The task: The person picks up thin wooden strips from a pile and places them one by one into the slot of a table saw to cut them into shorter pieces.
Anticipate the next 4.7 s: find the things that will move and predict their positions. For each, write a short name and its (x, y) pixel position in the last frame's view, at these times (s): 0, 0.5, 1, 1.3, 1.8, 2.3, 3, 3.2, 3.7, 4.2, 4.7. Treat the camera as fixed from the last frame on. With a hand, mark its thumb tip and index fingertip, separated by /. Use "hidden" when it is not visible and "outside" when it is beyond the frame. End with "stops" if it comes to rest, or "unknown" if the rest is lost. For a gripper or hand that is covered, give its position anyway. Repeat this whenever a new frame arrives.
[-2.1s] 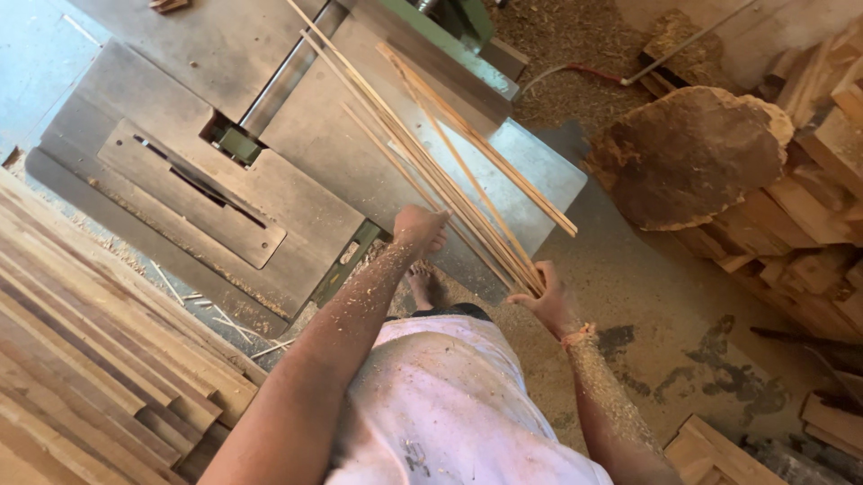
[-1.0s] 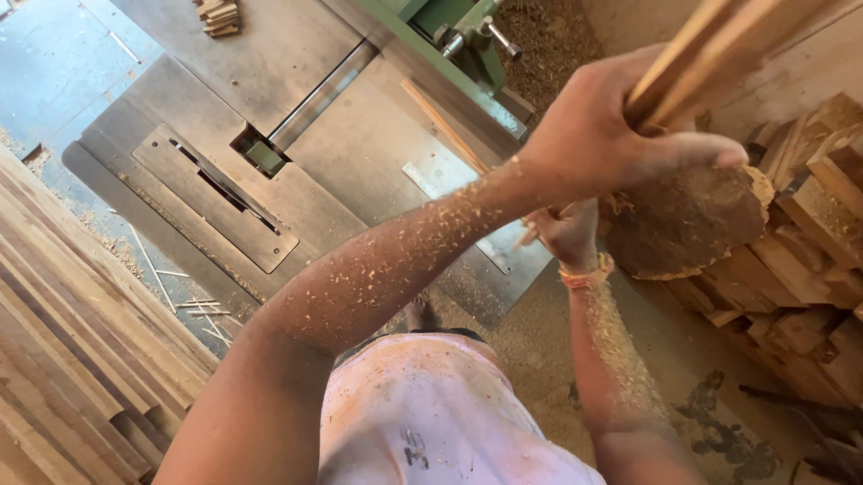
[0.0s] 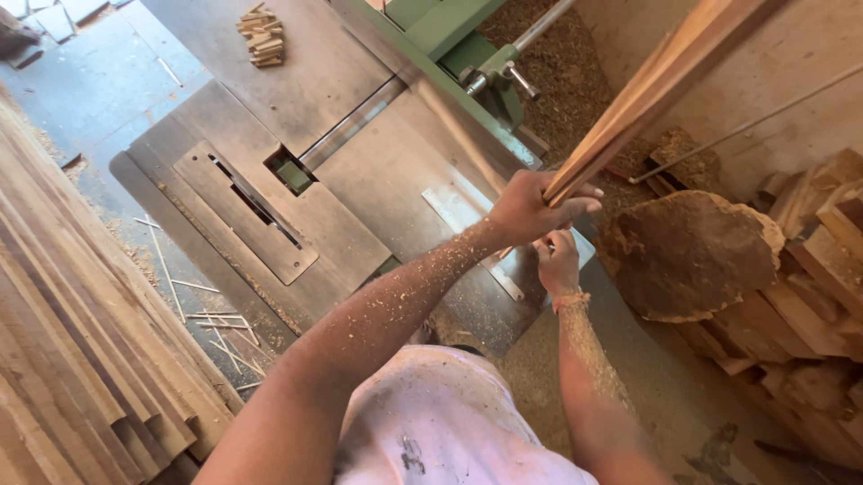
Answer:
bundle of long thin wooden strips: (607, 139) (542, 130) (627, 150) (640, 183) (587, 160) (184, 312) (158, 383) (185, 366) (102, 404) (107, 381) (106, 377)
left hand: (591, 210)/(592, 197) (564, 186)/(563, 158) (595, 231)/(595, 217) (606, 240)/(607, 217) (582, 221)/(580, 211) (334, 298)/(340, 291) (215, 373)/(191, 342) (197, 359)/(202, 354) (171, 367)/(178, 357) (164, 351)/(166, 349) (169, 358)/(169, 358)
right hand: (537, 241)/(543, 235) (526, 235)/(527, 223) (516, 238)/(525, 202) (570, 209)/(574, 188) (506, 211)/(507, 202) (379, 296)/(381, 291) (271, 311)/(273, 304) (259, 316)/(265, 301) (224, 324)/(220, 301) (225, 309)/(227, 282) (211, 305)/(218, 279)

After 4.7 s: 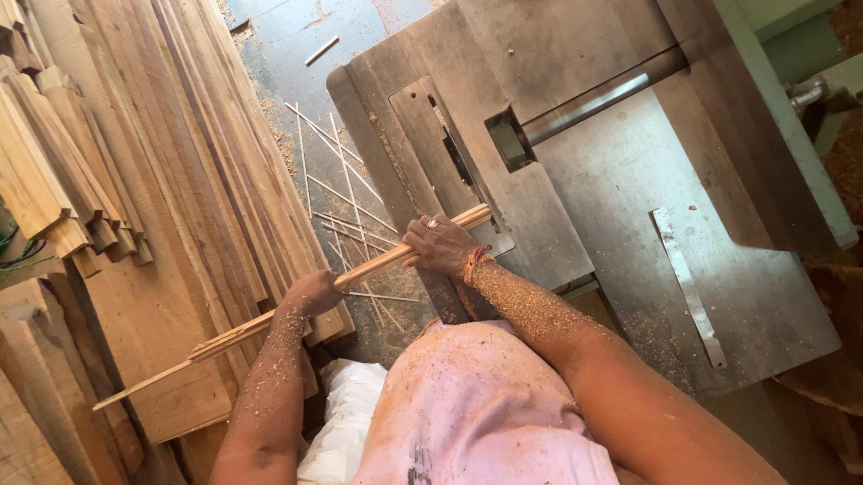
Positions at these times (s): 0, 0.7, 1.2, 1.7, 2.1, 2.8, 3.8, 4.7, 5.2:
bundle of long thin wooden strips: (299, 303) (297, 295) (295, 283) (292, 277) (290, 277) (290, 305) (310, 310) (325, 296) (320, 289)
left hand: (343, 293)/(339, 291) (343, 285)/(338, 285) (331, 279)/(329, 276) (330, 275)/(328, 275) (329, 275)/(329, 273) (337, 297)/(341, 292) (352, 300)/(355, 299) (372, 281)/(372, 280) (366, 270)/(367, 271)
right hand: (403, 269)/(412, 242) (402, 260)/(410, 233) (397, 252)/(406, 226) (396, 250)/(404, 221) (395, 248)/(402, 219) (432, 277)/(424, 248) (617, 252)/(599, 256) (555, 219)/(549, 197) (512, 211)/(503, 192)

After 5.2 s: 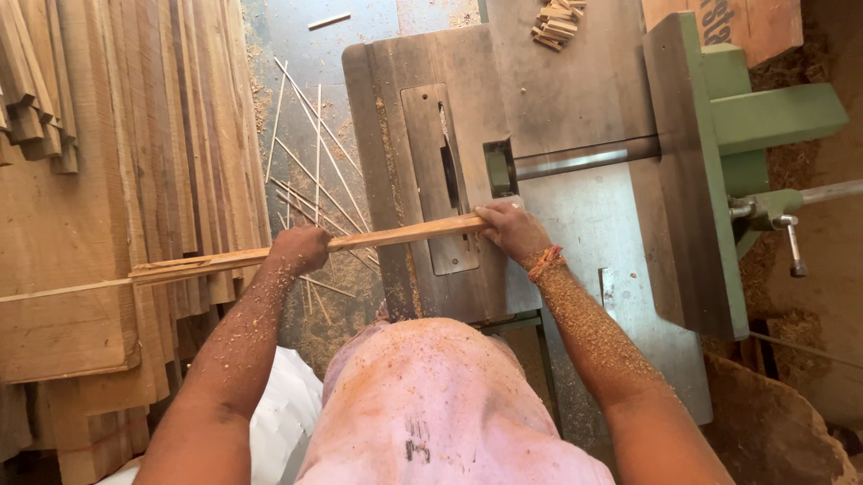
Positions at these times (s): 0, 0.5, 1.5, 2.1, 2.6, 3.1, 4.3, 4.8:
bundle of long thin wooden strips: (270, 255) (274, 246) (273, 241) (272, 242) (270, 234) (259, 230) (265, 285) (273, 280)
bunch of short wooden pieces: hidden hidden hidden hidden hidden (471, 172) (555, 30) (554, 52)
left hand: (321, 249)/(321, 251) (331, 234)/(330, 237) (330, 230)/(325, 236) (329, 228)/(329, 234) (327, 222)/(325, 228) (325, 217)/(322, 221) (346, 267)/(344, 271) (364, 272)/(360, 276)
right hand: (484, 231)/(480, 211) (486, 222)/(486, 211) (488, 234)/(486, 211) (480, 215)/(479, 205) (478, 198)/(477, 189) (475, 177)/(478, 169) (542, 43)/(558, 39) (504, 250)/(500, 234)

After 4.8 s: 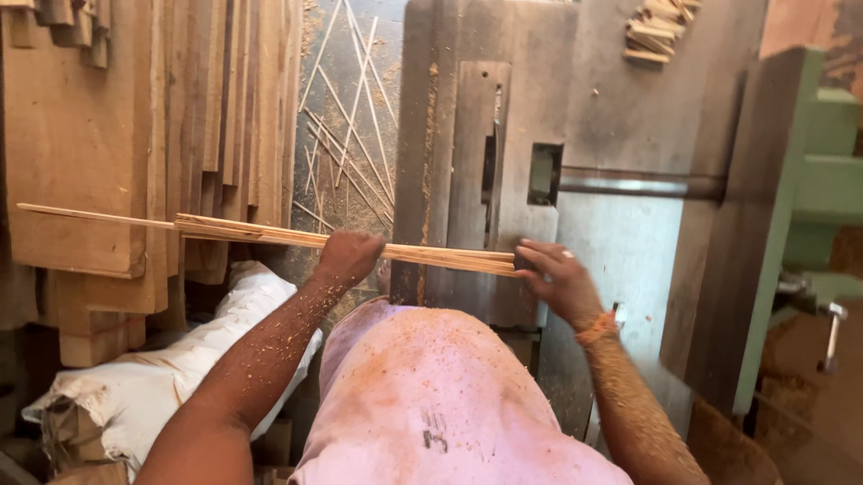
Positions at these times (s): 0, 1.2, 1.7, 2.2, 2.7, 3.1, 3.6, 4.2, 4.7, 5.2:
bundle of long thin wooden strips: (283, 237) (291, 238) (297, 238) (297, 237) (294, 235) (293, 237) (293, 242) (300, 217) (299, 207) (297, 188)
left hand: (376, 246)/(371, 248) (382, 249)/(378, 248) (378, 248)/(377, 246) (371, 251)/(374, 248) (377, 246)/(375, 246) (379, 245)/(378, 245) (421, 277)/(430, 245) (430, 236)/(446, 228) (430, 222)/(444, 215) (431, 202)/(446, 197)
right hand: (524, 268)/(525, 250) (497, 291)/(503, 273) (517, 291)/(531, 273) (520, 291)/(530, 281) (511, 294)/(525, 276) (502, 281)/(504, 263) (506, 278)/(506, 262) (517, 242)/(514, 227) (515, 227)/(511, 214) (513, 211)/(513, 198)

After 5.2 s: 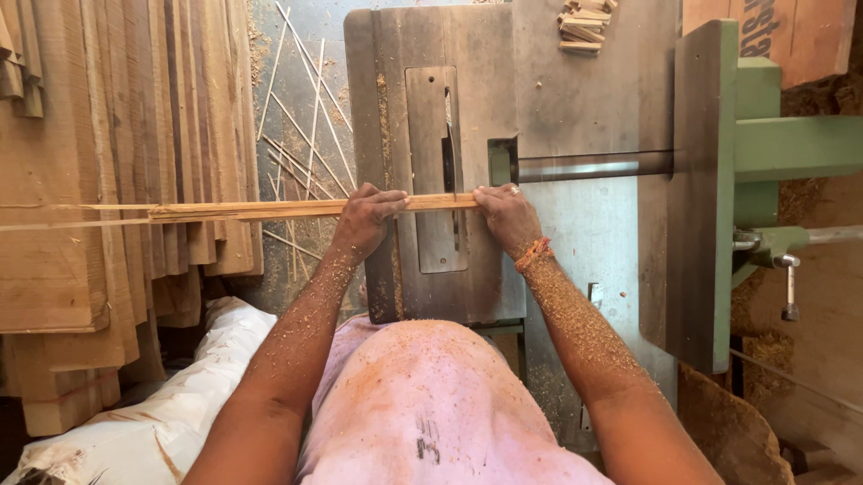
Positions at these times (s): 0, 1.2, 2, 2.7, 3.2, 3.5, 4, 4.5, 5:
bundle of long thin wooden strips: (256, 210) (237, 238) (266, 253) (269, 256) (273, 255) (267, 237) (267, 231) (266, 217) (261, 210)
left hand: (395, 207)/(409, 200) (405, 252)/(423, 242) (429, 255)/(445, 245) (434, 254)/(443, 239) (431, 247)/(439, 237) (424, 239)/(427, 227) (423, 227)/(430, 220) (425, 213)/(429, 208) (422, 196)/(428, 190)
right hand: (477, 205)/(475, 192) (610, 10)/outside (479, 257)/(478, 238) (478, 245)/(477, 231) (480, 237)/(478, 224) (479, 229)/(477, 217) (478, 224)/(476, 210) (476, 214)/(475, 200) (478, 190)/(476, 182)

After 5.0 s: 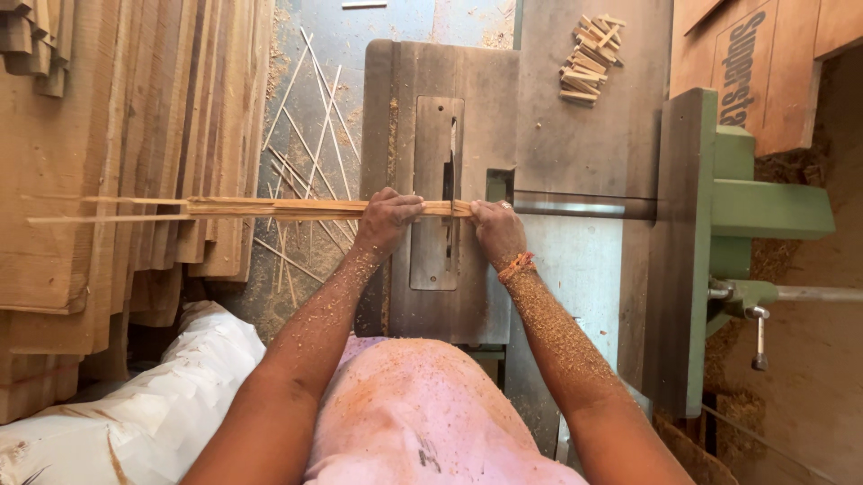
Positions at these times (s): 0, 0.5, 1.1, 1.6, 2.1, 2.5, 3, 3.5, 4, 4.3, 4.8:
bundle of long thin wooden strips: (263, 207) (239, 225) (242, 244) (252, 253) (259, 260) (276, 262) (293, 239) (291, 232) (291, 219) (285, 209) (259, 210)
bunch of short wooden pieces: hidden (485, 223) (572, 101) stops
left hand: (421, 213)/(426, 208) (415, 244)/(421, 240) (417, 275)/(426, 267) (432, 289)/(439, 281) (432, 295)/(443, 282) (397, 288)/(405, 274) (413, 254)/(418, 246) (412, 250)/(418, 238) (412, 236)/(418, 226) (416, 227)/(420, 220) (416, 215)/(420, 208)
right hand: (474, 214)/(473, 206) (488, 231)/(491, 219) (609, 104)/(622, 86) (477, 299)/(483, 276) (459, 295)/(461, 282) (459, 295)/(463, 280) (474, 259)/(475, 245) (473, 254)/(475, 239) (473, 240)/(474, 227) (472, 234)/(475, 220) (473, 218)/(477, 206)

